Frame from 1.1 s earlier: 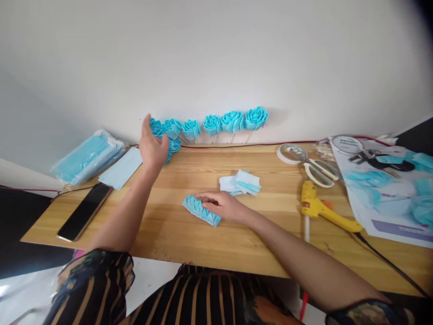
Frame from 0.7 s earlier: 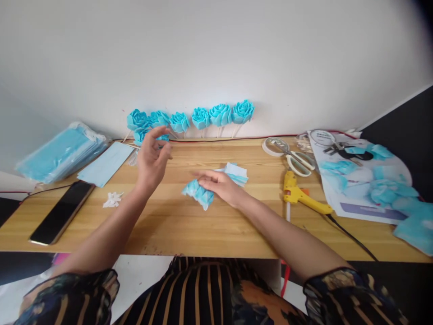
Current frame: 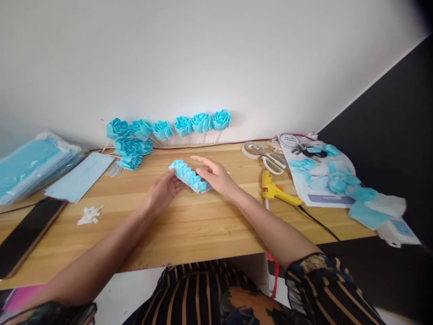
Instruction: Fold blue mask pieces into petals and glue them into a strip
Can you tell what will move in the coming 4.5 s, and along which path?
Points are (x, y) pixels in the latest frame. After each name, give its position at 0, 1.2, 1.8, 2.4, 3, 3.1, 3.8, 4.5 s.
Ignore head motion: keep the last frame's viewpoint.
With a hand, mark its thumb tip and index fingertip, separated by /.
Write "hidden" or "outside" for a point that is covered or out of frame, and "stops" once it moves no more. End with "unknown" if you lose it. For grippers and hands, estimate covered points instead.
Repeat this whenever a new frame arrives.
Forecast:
strip of folded blue petals: (189, 176) (181, 177) (186, 181) (184, 180) (185, 181) (185, 182) (188, 183) (191, 193)
yellow hot glue gun: (273, 190) (265, 191) (257, 190) stops
left hand: (176, 168)/(185, 169) (164, 167)/(176, 170) (170, 168)/(185, 174) (176, 175)/(181, 176) (177, 176)/(183, 176) (177, 177)/(184, 177) (181, 177)/(187, 175) (180, 179)/(195, 178)
right hand: (196, 170)/(189, 159) (235, 196)/(226, 185) (239, 189)/(234, 178) (226, 156)/(221, 146) (273, 165)/(275, 165) (273, 163)/(275, 163) (196, 166)/(190, 160) (191, 177)/(189, 163)

